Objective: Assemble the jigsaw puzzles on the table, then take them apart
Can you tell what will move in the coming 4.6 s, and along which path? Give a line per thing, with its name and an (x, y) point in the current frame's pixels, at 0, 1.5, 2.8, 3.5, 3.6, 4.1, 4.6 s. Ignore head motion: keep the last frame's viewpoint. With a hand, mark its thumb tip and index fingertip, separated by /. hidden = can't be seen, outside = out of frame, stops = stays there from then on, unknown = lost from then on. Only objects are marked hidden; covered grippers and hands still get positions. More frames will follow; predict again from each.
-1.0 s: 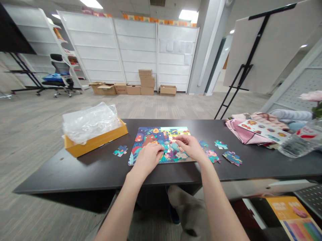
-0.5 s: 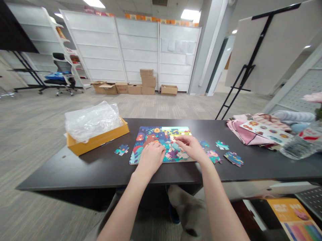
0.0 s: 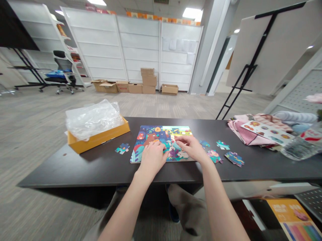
pink and teal puzzle piece: (214, 156) (213, 155) (186, 140) (175, 145) (174, 145) (172, 145) (174, 139)
left hand: (167, 151)/(164, 151) (171, 155)/(171, 148) (173, 156)/(172, 149) (175, 157)/(178, 142) (175, 155)/(176, 140) (175, 151)/(173, 141) (172, 146)/(170, 140)
right hand: (176, 142)/(174, 143) (212, 160)/(213, 153) (189, 142)/(190, 139) (178, 144)/(176, 138) (177, 145)/(178, 138) (176, 145)/(176, 140) (176, 138)/(178, 137)

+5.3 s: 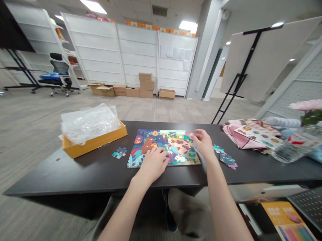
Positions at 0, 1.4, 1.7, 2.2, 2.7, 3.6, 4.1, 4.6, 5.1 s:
pink and teal puzzle piece: (189, 137) (222, 156) (219, 156) (214, 157) (209, 157) stops
purple puzzle piece: (211, 159) (211, 159) (211, 159) (211, 155) (203, 145) (197, 143) (189, 142) stops
right hand: (190, 134)/(193, 132) (221, 149)/(224, 149) (211, 159)/(213, 155) (210, 159)/(211, 154) (204, 144)/(204, 142) (197, 142)/(198, 139) (191, 142)/(190, 138) (191, 144)/(189, 141) (186, 144)/(182, 143)

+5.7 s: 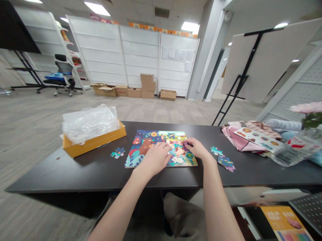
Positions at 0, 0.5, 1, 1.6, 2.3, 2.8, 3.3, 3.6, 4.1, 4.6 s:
turquoise puzzle piece: (217, 151) (217, 151) (217, 151) (217, 151) (217, 151) (212, 149) (210, 146) (198, 141) (182, 147) (181, 149)
left hand: (171, 154)/(171, 151) (179, 146)/(182, 146) (179, 146)/(183, 147) (180, 148)/(183, 150) (178, 148)/(183, 149) (172, 142)/(181, 141) (164, 141)/(168, 141) (164, 148)/(168, 148) (170, 150)/(173, 148) (171, 156)/(171, 156)
right hand: (187, 145)/(181, 143) (186, 145)/(182, 144) (190, 145)/(186, 141) (190, 150)/(186, 149) (218, 151)/(220, 150) (209, 149)/(212, 147) (210, 147)/(213, 143) (200, 140)/(203, 141) (186, 146)/(188, 146) (185, 150)/(186, 150)

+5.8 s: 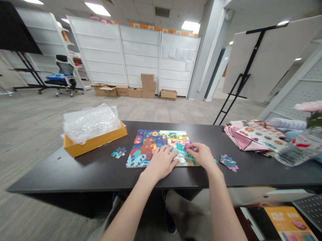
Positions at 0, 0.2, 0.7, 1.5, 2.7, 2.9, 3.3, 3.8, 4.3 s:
pink and teal puzzle piece: (211, 158) (211, 158) (211, 158) (211, 158) (209, 157) (207, 154) (203, 145) (211, 149) (214, 150)
left hand: (179, 160)/(178, 153) (179, 160)/(178, 153) (179, 160)/(179, 153) (179, 160)/(179, 154) (167, 150)/(168, 146) (154, 141)/(155, 140) (156, 146)/(159, 144) (158, 149)/(160, 149) (158, 148)/(160, 150)
right hand: (188, 150)/(186, 150) (188, 152)/(186, 153) (188, 151)/(186, 153) (186, 147)/(181, 145) (206, 160)/(210, 156) (209, 154)/(211, 152) (206, 144)/(207, 140) (216, 148)/(219, 143) (225, 159)/(230, 159)

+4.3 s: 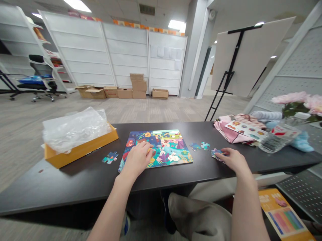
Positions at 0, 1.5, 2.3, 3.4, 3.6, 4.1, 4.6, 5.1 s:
dark blue patterned puzzle piece: (217, 154) (182, 152) (174, 149) (178, 132) (175, 130) (172, 133) (173, 134) (170, 135)
left hand: (151, 149)/(153, 151) (179, 161)/(177, 148) (172, 157)/(172, 144) (166, 151)/(168, 143) (160, 150)/(163, 146) (156, 150)/(159, 147) (156, 150)/(159, 147) (152, 151)/(155, 149)
right hand: (216, 153)/(221, 153) (186, 148)/(187, 148) (178, 155)/(179, 148) (179, 132)/(180, 130) (174, 128)/(176, 128) (174, 133)/(173, 132) (173, 133)/(174, 131) (168, 137)/(168, 137)

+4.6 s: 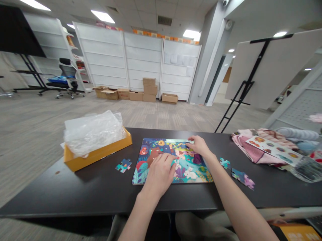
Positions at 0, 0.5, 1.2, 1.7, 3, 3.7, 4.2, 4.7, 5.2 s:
dark blue patterned puzzle piece: (188, 145) (184, 145) (183, 144) (182, 145) (180, 145) (181, 144) stops
left hand: (173, 164)/(176, 160) (169, 163)/(172, 162) (171, 165)/(173, 163) (172, 166)/(174, 166) (175, 170)/(177, 169) (175, 170)/(177, 169) (175, 170)/(177, 169) (178, 168)/(180, 167) (176, 168)/(178, 166)
right hand: (188, 144)/(188, 141) (183, 147)/(182, 147) (181, 147)/(180, 145) (180, 146)/(178, 146) (179, 146)/(174, 145) (179, 144)/(176, 144) (179, 144)/(177, 143) (243, 158)/(242, 159) (237, 180)/(235, 172)

